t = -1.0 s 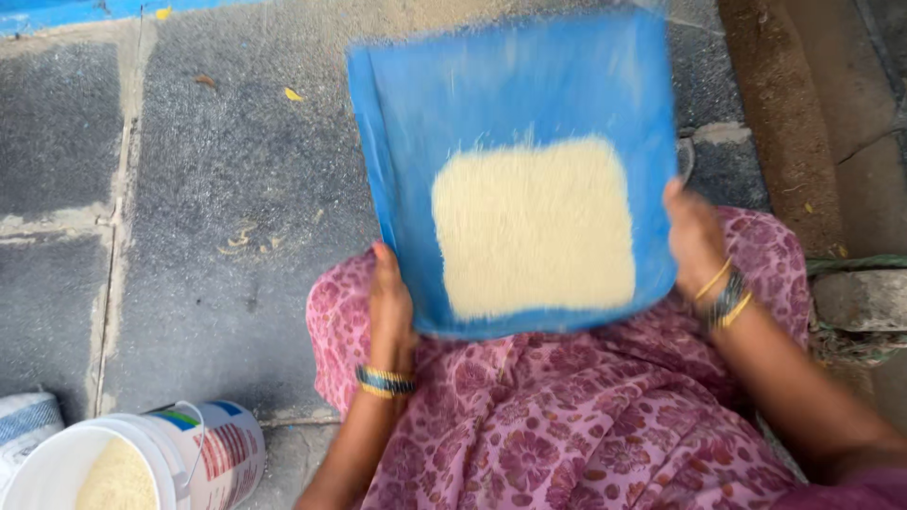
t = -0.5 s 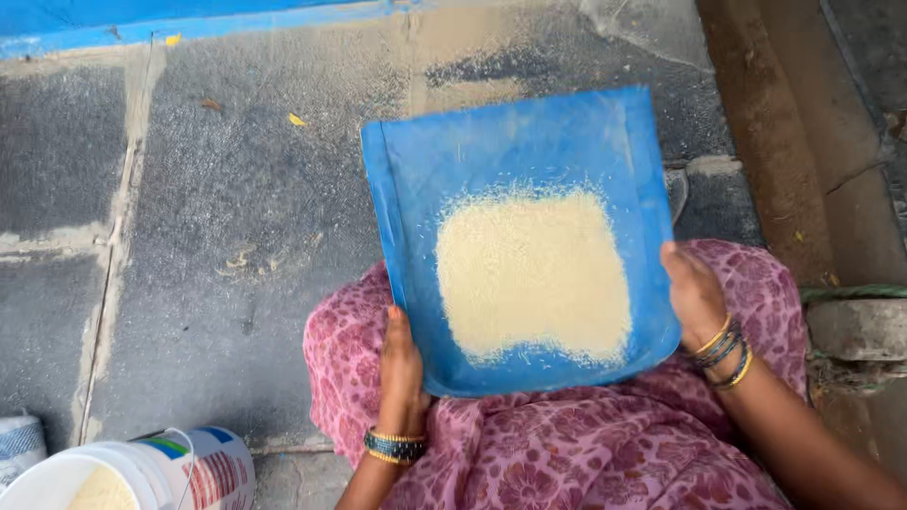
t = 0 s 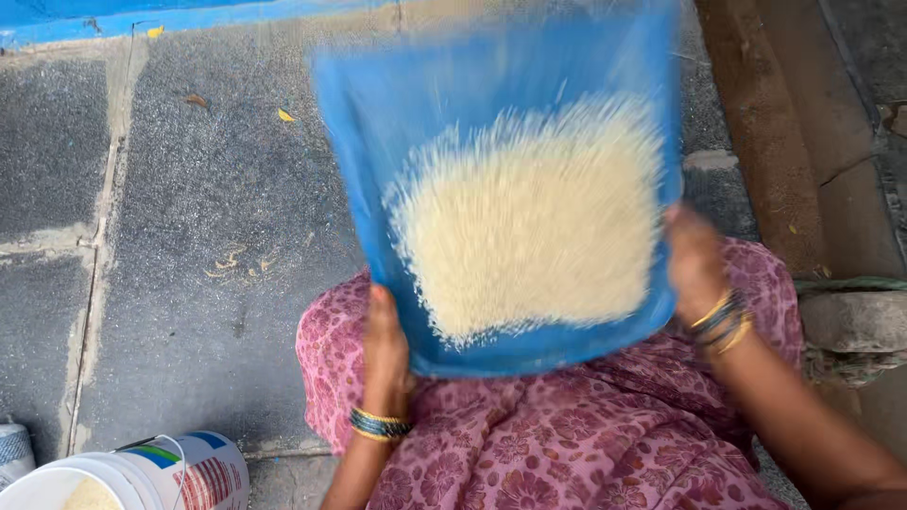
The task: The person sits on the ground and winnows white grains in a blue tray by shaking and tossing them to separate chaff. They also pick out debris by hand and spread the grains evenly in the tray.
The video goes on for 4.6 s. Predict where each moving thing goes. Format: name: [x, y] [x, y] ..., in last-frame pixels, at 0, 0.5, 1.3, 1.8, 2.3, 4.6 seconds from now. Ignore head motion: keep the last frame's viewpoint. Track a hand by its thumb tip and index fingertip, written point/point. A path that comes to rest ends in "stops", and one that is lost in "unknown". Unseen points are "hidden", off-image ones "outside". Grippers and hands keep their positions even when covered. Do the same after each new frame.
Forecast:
blue winnowing tray: [507, 198] [580, 30] [504, 86] [541, 45] [530, 65] [511, 189]
pile of white grains: [527, 227] [568, 46] [517, 91] [541, 48] [530, 65] [508, 197]
left hand: [367, 286]/[374, 277] [245, 70]/[281, 7] [356, 146]/[376, 144] [292, 121]/[303, 91] [291, 130]/[335, 103] [372, 218]/[404, 210]
right hand: [694, 214]/[680, 222] outside/[730, 28] [645, 110]/[645, 141] [722, 51]/[707, 83] [738, 50]/[724, 92] [634, 169]/[625, 194]

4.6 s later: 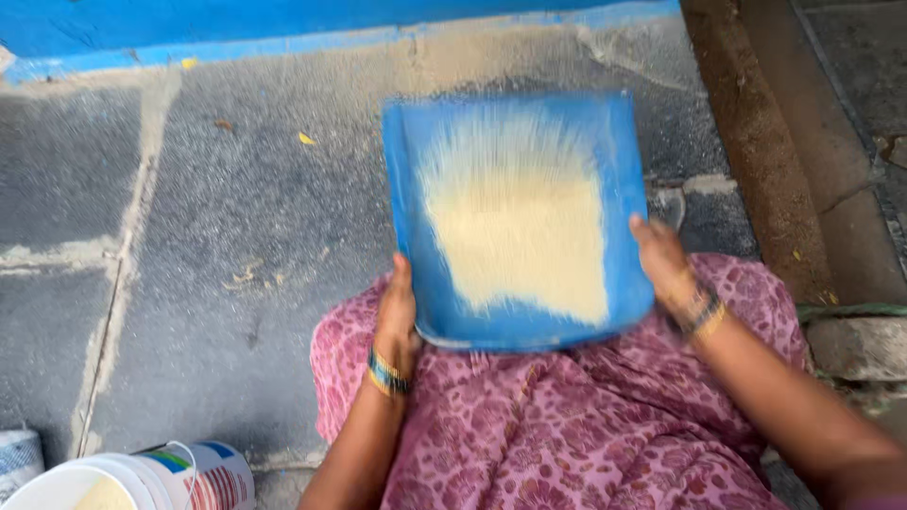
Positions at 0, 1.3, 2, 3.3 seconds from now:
pile of white grains: [517, 229] [513, 222] [518, 240] [524, 260]
left hand: [396, 243]/[422, 240] [387, 237]/[407, 234] [403, 239]/[423, 247] [416, 268]/[430, 269]
right hand: [631, 207]/[624, 230] [626, 203]/[623, 219] [631, 211]/[623, 228] [572, 231]/[578, 190]

